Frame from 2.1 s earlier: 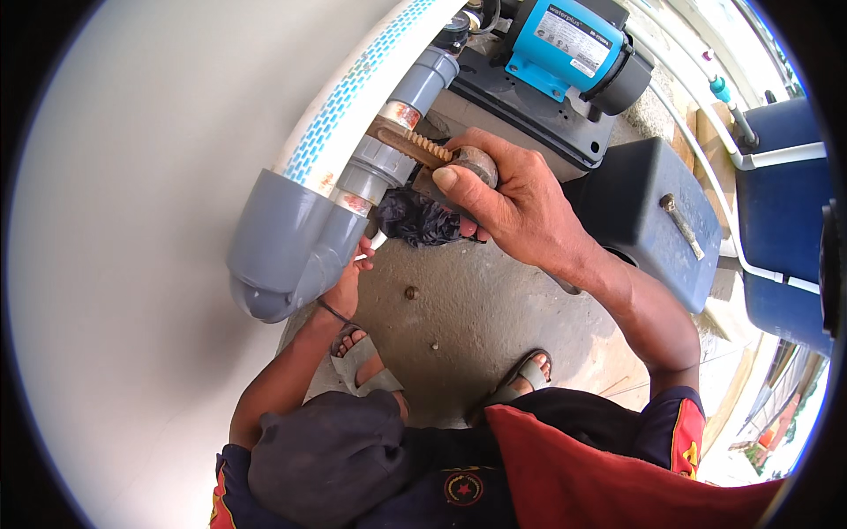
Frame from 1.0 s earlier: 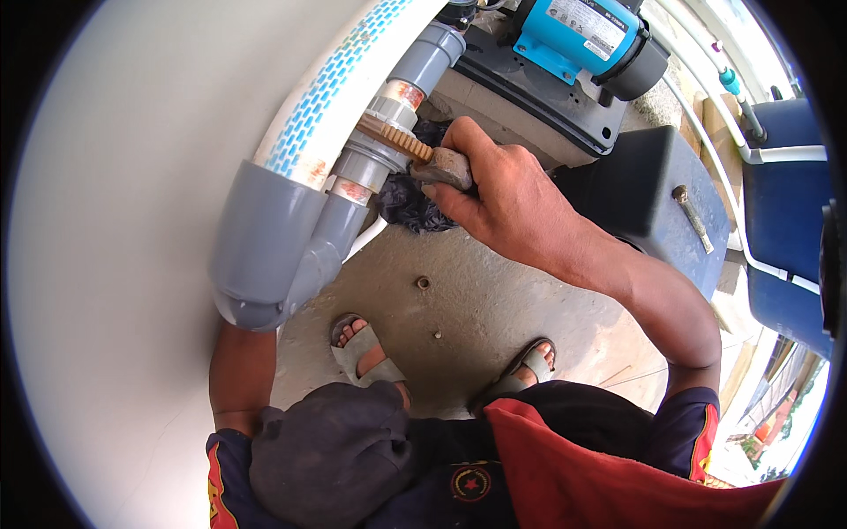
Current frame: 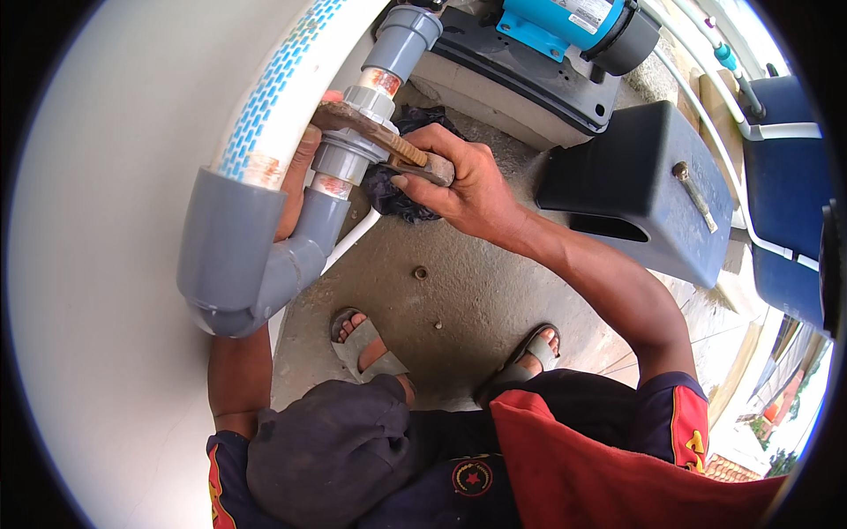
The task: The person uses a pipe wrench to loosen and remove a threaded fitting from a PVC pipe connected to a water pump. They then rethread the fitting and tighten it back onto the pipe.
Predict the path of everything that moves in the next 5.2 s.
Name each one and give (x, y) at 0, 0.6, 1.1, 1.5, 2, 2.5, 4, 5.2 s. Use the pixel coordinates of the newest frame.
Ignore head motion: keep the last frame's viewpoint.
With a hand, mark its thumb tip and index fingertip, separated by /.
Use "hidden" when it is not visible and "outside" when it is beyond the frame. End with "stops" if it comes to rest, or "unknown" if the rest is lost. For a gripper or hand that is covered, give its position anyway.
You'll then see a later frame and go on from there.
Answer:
rusty pipe wrench: (429, 168) (435, 173) (428, 176) (489, 223) (424, 313) (400, 319) (413, 303) (411, 306)
threaded wrench hook jaw: (364, 127) (369, 136) (354, 151) (421, 207) (393, 308) (369, 315) (375, 308) (380, 312)
round metal wrench adjusting nut: (420, 272) (420, 272) (420, 272) (420, 272) (420, 272) (419, 271) (431, 291) (431, 300)
left hand: (307, 126)/(324, 106) (306, 130)/(326, 101) (304, 148)/(316, 113) (316, 236)/(330, 216) (424, 321)/(415, 317) (394, 324)/(390, 320) (401, 319)/(382, 312) (406, 321)/(391, 316)
right hand: (399, 182)/(400, 156) (394, 186)/(399, 156) (404, 197)/(415, 163) (456, 255)/(459, 234) (430, 322)/(431, 307) (421, 288)/(410, 265) (431, 307)/(424, 279) (429, 320)/(428, 295)

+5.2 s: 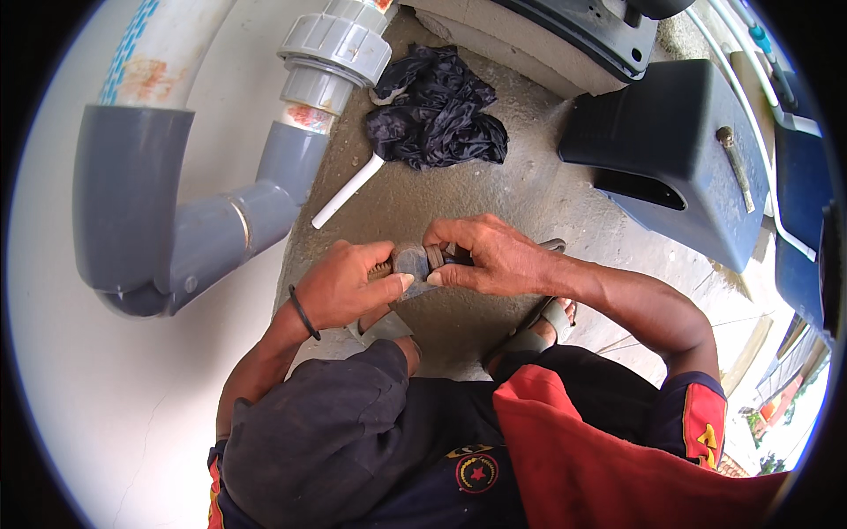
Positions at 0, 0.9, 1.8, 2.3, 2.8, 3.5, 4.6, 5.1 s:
rusty pipe wrench: (414, 263) (416, 260) (499, 230) (411, 44) (378, 23) (392, 58) (380, 102) (389, 114)
threaded wrench hook jaw: (379, 270) (384, 264) (436, 203) (337, 25) (315, 13) (322, 38) (309, 72) (318, 83)
round metal wrench adjusting nut: (435, 258) (438, 251) hidden hidden hidden hidden (431, 76) (442, 89)
left hand: (407, 281)/(392, 274) (411, 282)/(380, 273) (403, 265)/(384, 189) (177, 262)/(189, 174) (126, 318)/(197, 165) (36, 333)/(239, 139) (316, 152)/(343, 153) (328, 164)/(343, 164)
right hand: (434, 281)/(434, 251) (439, 286)/(439, 243) (498, 250)/(493, 226) (403, 77)/(449, 47) (393, 60)/(443, 24) (408, 107)/(468, 63) (392, 143)/(452, 114) (402, 146)/(451, 133)

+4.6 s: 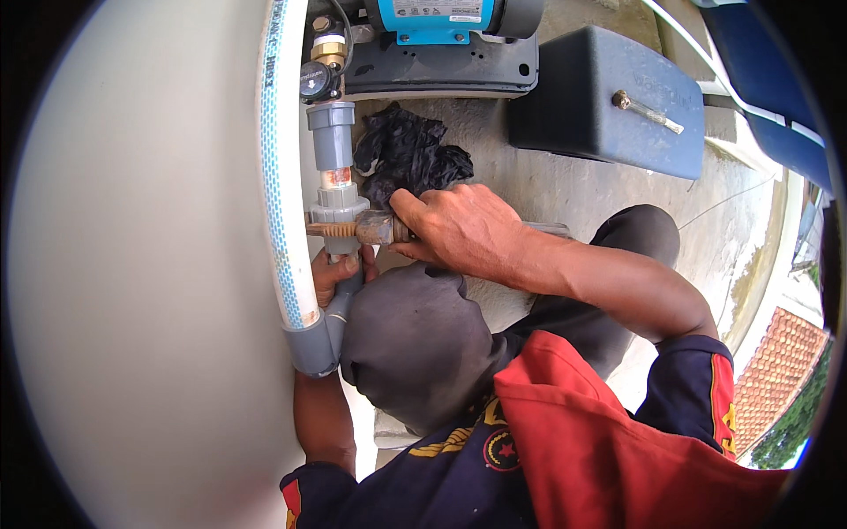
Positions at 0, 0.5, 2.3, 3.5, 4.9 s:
rusty pipe wrench: (379, 227) (386, 227) (379, 242) (377, 240) (412, 239)
threaded wrench hook jaw: (332, 229) (338, 227) (332, 245) (334, 247) (350, 243)
round metal wrench adjusting nut: (400, 229) (410, 227) (401, 243) (401, 242) (437, 235)
left hand: (356, 258)/(367, 242) (364, 256)/(369, 245) (303, 260)/(304, 247) (320, 265)/(342, 244) (363, 268)/(364, 242)
right hand: (397, 248)/(418, 213) (402, 244)/(423, 219) (420, 238)/(421, 226) (422, 244)/(433, 224) (432, 238)/(436, 218)

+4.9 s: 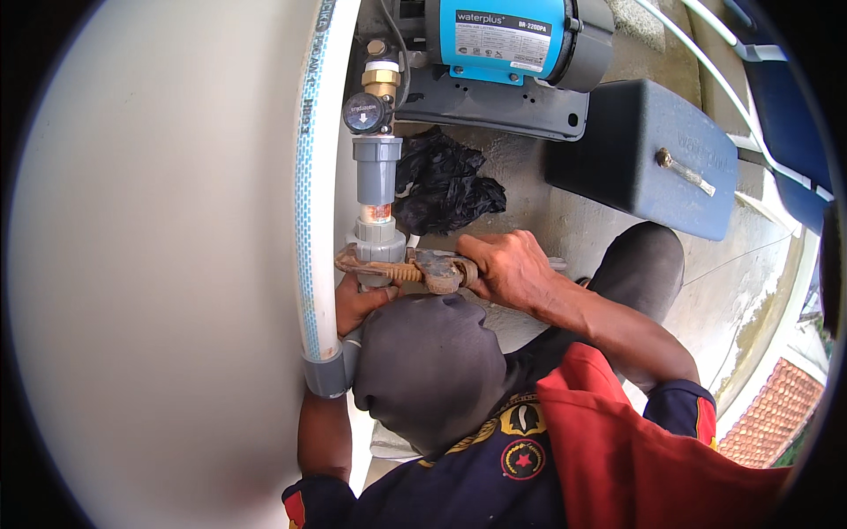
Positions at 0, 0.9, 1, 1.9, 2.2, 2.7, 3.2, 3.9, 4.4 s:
rusty pipe wrench: (442, 272) (445, 231) (476, 217) (554, 318) (539, 292) (493, 296) (494, 299) (492, 285) (489, 293)
threaded wrench hook jaw: (380, 268) hidden hidden (400, 240) (446, 232) (434, 292) (433, 289) (448, 293) (450, 297)
round metal wrench adjusting nut: (467, 272) (469, 237) (496, 227) (573, 329) (556, 293) (510, 294) (513, 294) (512, 277) (510, 286)
left hand: (388, 292)/(391, 265) (343, 242)/(380, 229) (365, 247)/(399, 246) (407, 251)/(398, 261) (442, 243)/(441, 232) (418, 292)/(409, 269) (412, 293)/(394, 269) (413, 299)/(447, 279) (427, 298)/(455, 282)
right hand: (461, 274)/(469, 255) (460, 262)/(465, 221) (478, 246)/(488, 211) (551, 350)/(554, 311) (549, 315)/(547, 278) (509, 314)/(504, 291) (506, 311)/(497, 300) (503, 296)/(493, 276) (504, 305)/(503, 280)

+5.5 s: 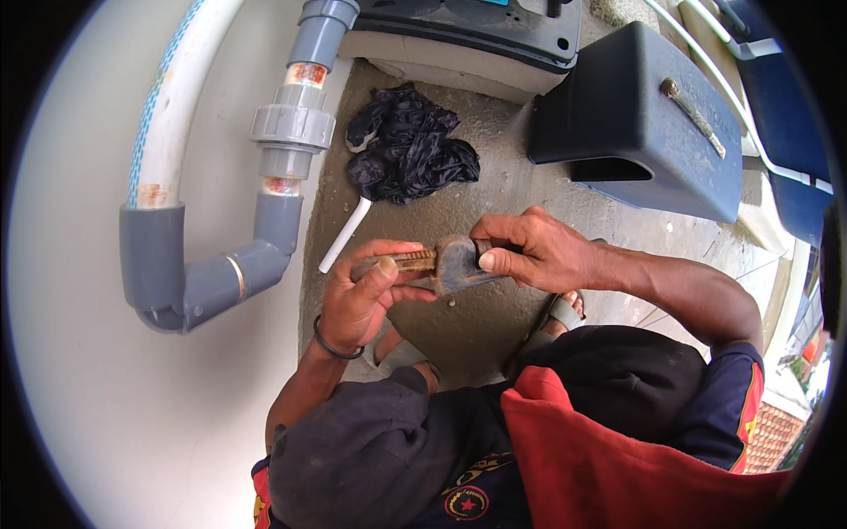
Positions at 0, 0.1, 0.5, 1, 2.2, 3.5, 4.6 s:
rusty pipe wrench: (458, 263) (461, 265) (457, 261) (465, 269) (458, 267) (344, 120) (324, 175)
threaded wrench hook jaw: (402, 262) (404, 264) (404, 257) (409, 266) (400, 268) (293, 116) (269, 161)
left hand: (383, 263)/(410, 244) (385, 266)/(413, 245) (384, 256)/(413, 243) (393, 264)/(419, 247) (406, 274)/(419, 248) (133, 375)/(232, 244) (297, 214)/(315, 218)
right hand: (477, 262)/(482, 252) (476, 255)/(484, 257) (477, 269)/(483, 255) (476, 260)/(493, 270) (444, 296)/(455, 290) (345, 150)/(386, 108) (349, 194)/(376, 167)

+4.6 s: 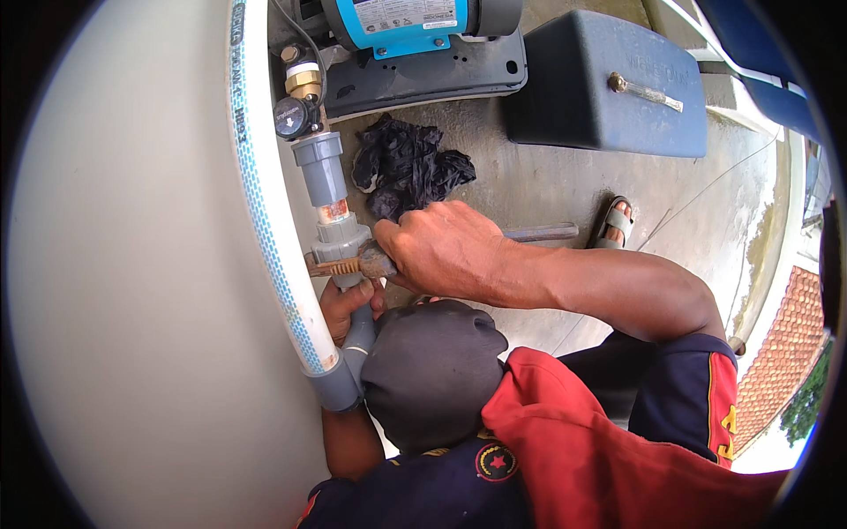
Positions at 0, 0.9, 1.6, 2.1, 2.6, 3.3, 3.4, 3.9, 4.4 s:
rusty pipe wrench: (377, 261) (386, 264) (405, 252) (401, 244) (396, 239) (381, 260) (377, 258) (364, 262) (410, 245)
threaded wrench hook jaw: (333, 267) (344, 271) (362, 277) (367, 275) (378, 271) (341, 265) (340, 267) (329, 266) (370, 275)
left hand: (366, 287)/(373, 276) (363, 291)/(369, 281) (366, 300)/(366, 288) (365, 309)/(369, 297) (363, 306)/(375, 295) (370, 286)/(377, 269) (370, 286)/(377, 263) (369, 280)/(374, 267) (365, 293)/(375, 286)
right hand: (401, 268)/(409, 240) (412, 279)/(404, 244) (410, 267)/(391, 232) (400, 260)/(383, 227) (389, 253)/(377, 225) (402, 274)/(418, 240) (399, 278)/(413, 245) (393, 276)/(409, 249) (410, 260)/(392, 225)

